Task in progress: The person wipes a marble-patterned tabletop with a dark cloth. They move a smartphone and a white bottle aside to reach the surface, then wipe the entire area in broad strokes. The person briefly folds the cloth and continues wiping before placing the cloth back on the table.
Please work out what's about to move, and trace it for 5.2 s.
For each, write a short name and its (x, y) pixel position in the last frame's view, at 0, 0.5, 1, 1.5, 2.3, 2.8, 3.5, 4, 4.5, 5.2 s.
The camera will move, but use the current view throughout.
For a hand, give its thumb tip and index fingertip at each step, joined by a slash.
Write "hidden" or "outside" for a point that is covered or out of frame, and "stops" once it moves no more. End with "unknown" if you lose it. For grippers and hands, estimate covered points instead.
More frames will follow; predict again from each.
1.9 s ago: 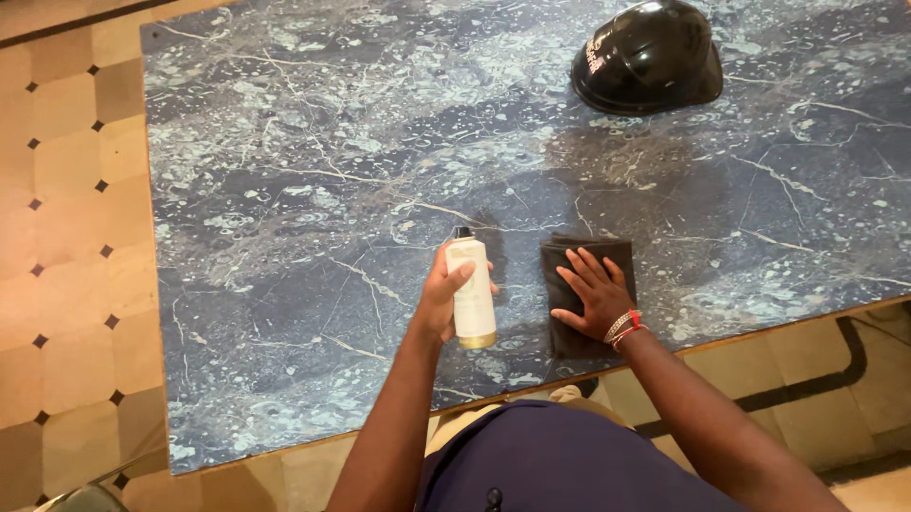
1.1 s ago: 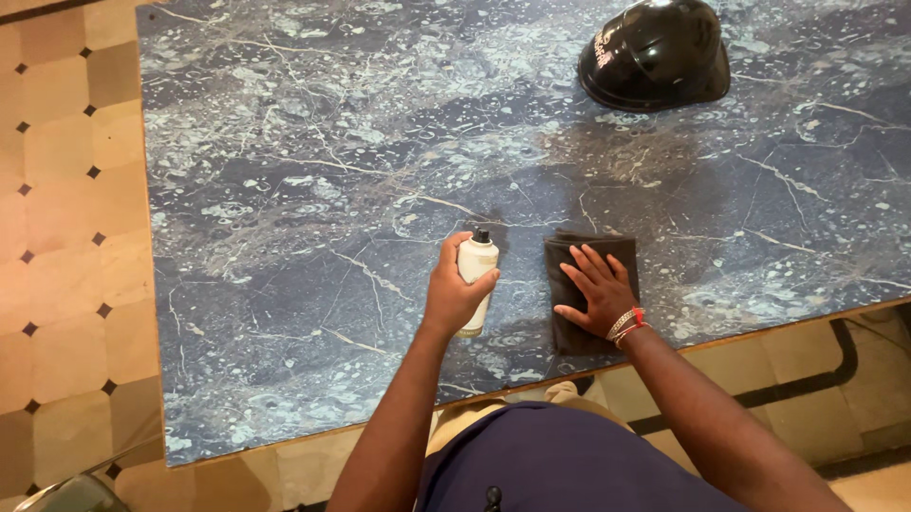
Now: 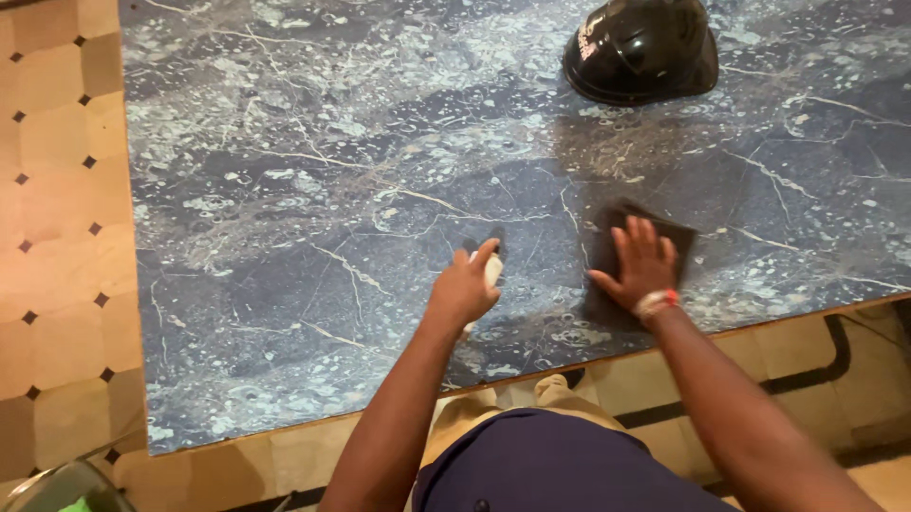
white spray bottle: (483, 282) (508, 274) (605, 278) (579, 298) (358, 355) (336, 378) (276, 319) (277, 207) (382, 156) (365, 136)
dark folded cloth: (639, 267) (638, 283) (743, 254) (641, 246) (433, 325) (455, 303) (424, 310) (398, 312) (423, 297) (417, 293)
left hand: (497, 295)/(491, 241) (518, 285)/(514, 232) (601, 288)/(601, 237) (576, 304)/(559, 254) (386, 356)/(368, 304) (372, 371)/(355, 318) (328, 322)/(297, 270) (326, 219)/(316, 186) (416, 178)/(408, 142) (382, 263)/(379, 241)
right hand: (592, 280)/(616, 232) (598, 296)/(615, 248) (689, 259)/(721, 213) (605, 281)/(601, 225) (404, 359)/(397, 301) (418, 328)/(423, 273) (392, 334)/(391, 281) (358, 327)/(367, 286) (381, 316)/(388, 272) (367, 319)/(371, 272)

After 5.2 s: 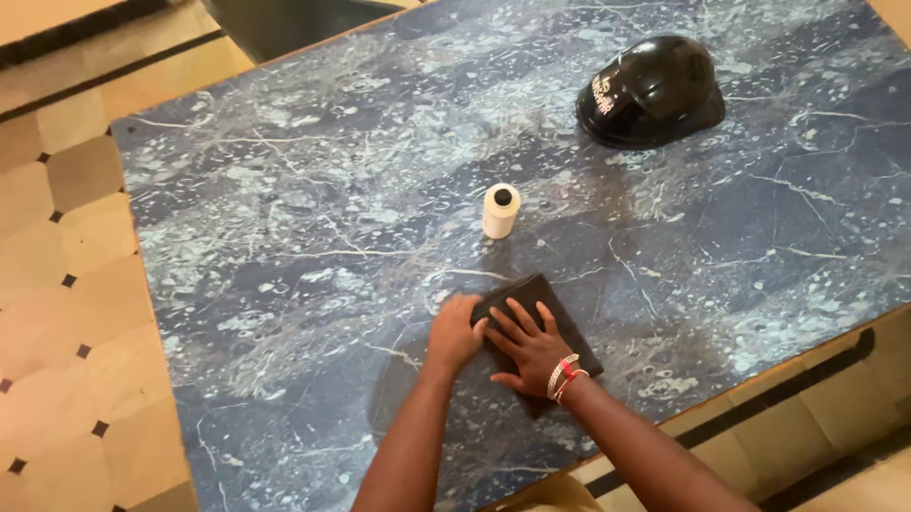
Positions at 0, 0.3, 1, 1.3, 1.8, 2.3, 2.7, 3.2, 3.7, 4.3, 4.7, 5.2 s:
dark folded cloth: (537, 343) (499, 375) (351, 451) (348, 436) (317, 428) (287, 468) (310, 445) (307, 375) (306, 331) (365, 398) (450, 393) (499, 391)
left hand: (486, 315)/(478, 293) (442, 350)/(436, 339) (313, 439)/(295, 419) (356, 428)/(345, 384) (303, 411)/(310, 367) (275, 421)/(274, 405) (301, 455)/(329, 438) (302, 371)/(338, 350) (302, 332)/(338, 308) (362, 393)/(403, 376) (449, 390)/(489, 366) (495, 385)/(535, 358)
right hand: (491, 379)/(486, 329) (455, 419)/(448, 364) (349, 488)/(341, 433) (348, 475)/(346, 415) (296, 462)/(319, 408) (251, 502)/(293, 452) (291, 457)/(338, 458) (305, 380)/(342, 378) (300, 339)/(338, 333) (356, 399)/(397, 403) (443, 397)/(488, 392) (489, 392)/(533, 384)

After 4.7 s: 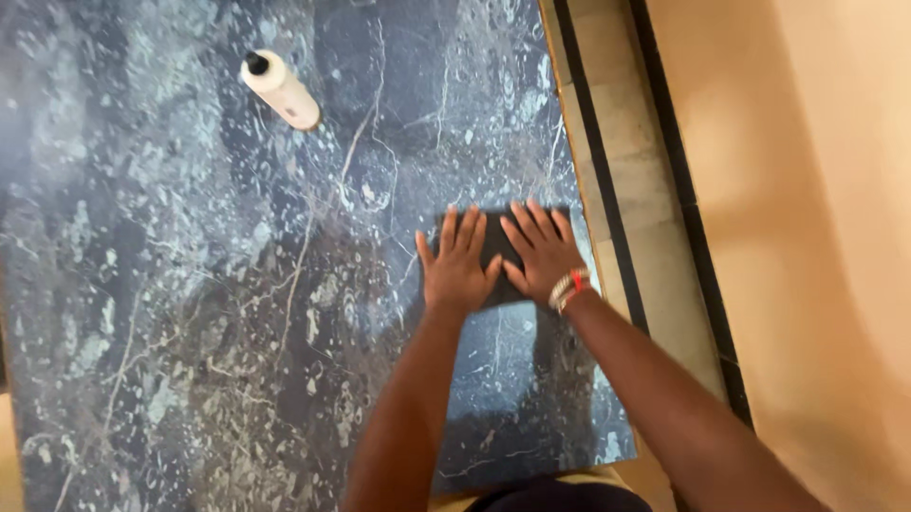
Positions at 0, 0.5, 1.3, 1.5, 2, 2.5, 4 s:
dark folded cloth: (503, 257) (504, 210) (401, 406) (386, 407) (503, 422) (418, 410) (104, 490)
left hand: (500, 259)/(480, 216) (497, 215)/(475, 172) (325, 455)/(301, 407) (223, 480)/(182, 451) (203, 484)/(160, 461) (216, 485)/(175, 459) (155, 464)/(123, 434)
right hand: (505, 266)/(505, 218) (504, 220)/(501, 173) (402, 413)/(412, 372) (368, 424)/(385, 380) (480, 419)/(500, 378) (401, 421)/(401, 380) (356, 430)/(377, 386)

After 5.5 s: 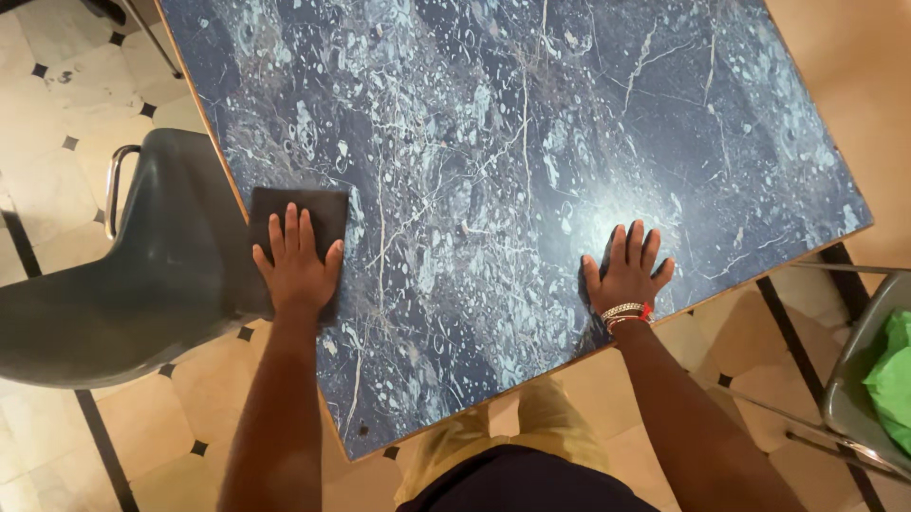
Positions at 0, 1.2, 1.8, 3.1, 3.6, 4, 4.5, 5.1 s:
dark folded cloth: (296, 256) (343, 318) (345, 322) (603, 304) (492, 335) (407, 384) (590, 317) (626, 327)
left hand: (343, 243)/(307, 210) (391, 316)/(367, 277) (390, 318)/(364, 284) (651, 309)/(626, 267) (534, 324)/(500, 291) (447, 354)/(402, 338) (637, 332)/(616, 284) (658, 374)/(663, 311)
right hand: (587, 260)/(623, 229) (586, 266)/(616, 233) (587, 267)/(616, 235) (679, 274)/(687, 235) (680, 270)/(688, 231) (685, 268)/(693, 229) stops

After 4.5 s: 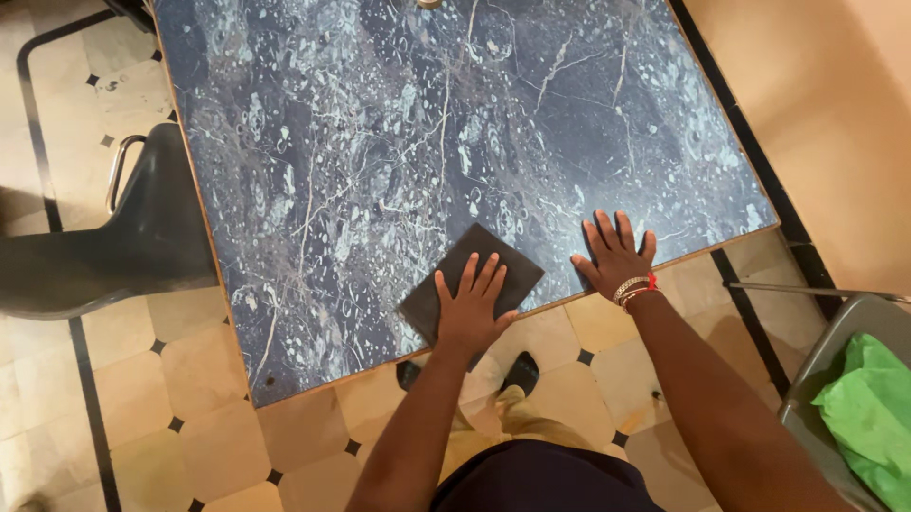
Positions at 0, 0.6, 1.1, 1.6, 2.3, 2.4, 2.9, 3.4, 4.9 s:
dark folded cloth: (470, 294) (499, 305) (344, 342) (343, 339) (401, 301) (399, 294) (405, 283) (432, 268) (476, 290)
left hand: (512, 313)/(496, 266) (526, 353)/(533, 293) (397, 342)/(357, 302) (381, 324)/(362, 301) (392, 285)/(399, 267) (389, 280)/(398, 261) (349, 277)/(367, 263) (400, 300)/(387, 297) (432, 312)/(416, 296)
right hand: (576, 260)/(589, 224) (575, 260)/(588, 223) (573, 261)/(586, 221) (549, 267)/(575, 226) (395, 332)/(412, 274) (396, 325)/(413, 265) (444, 273)/(445, 266) (454, 304)/(461, 308) (457, 303)/(454, 276)

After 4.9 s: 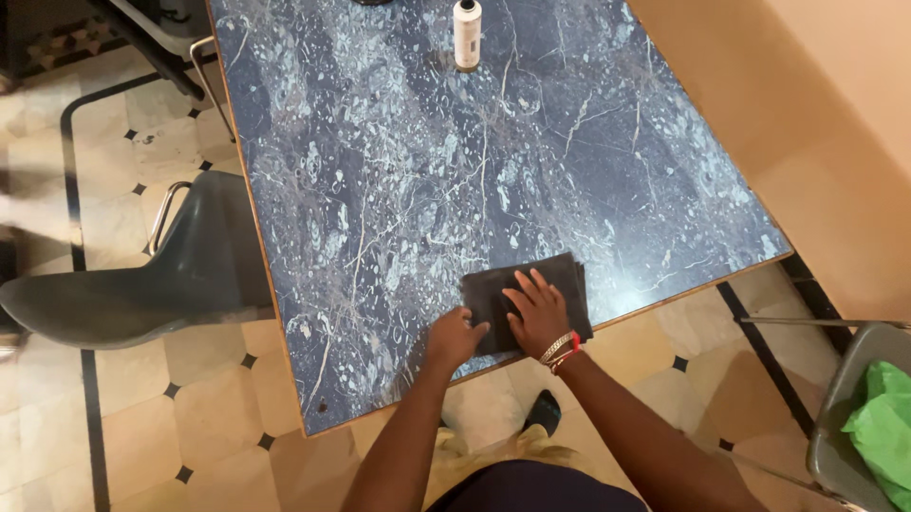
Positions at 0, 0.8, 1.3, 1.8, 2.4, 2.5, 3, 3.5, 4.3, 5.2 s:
dark folded cloth: (525, 303) (672, 237) (689, 175) (666, 165) (604, 162) (581, 183) (600, 128) (523, 164) (533, 188) (534, 193)
left hand: (482, 325)/(464, 312) (388, 294)/(358, 274) (432, 275)/(392, 271) (435, 271)/(396, 268) (432, 272)/(393, 271) (432, 272)/(393, 271) (433, 267)/(395, 266) (433, 268)/(394, 266) (436, 269)/(396, 269) (439, 273)/(401, 273)
right hand: (509, 315)/(506, 289) (650, 237)/(667, 205) (646, 186)/(644, 151) (621, 176)/(627, 140) (560, 173)/(571, 134) (544, 202)/(544, 159) (558, 148)/(564, 107) (511, 219)/(500, 195) (539, 176)/(538, 143) (526, 183)/(514, 156)

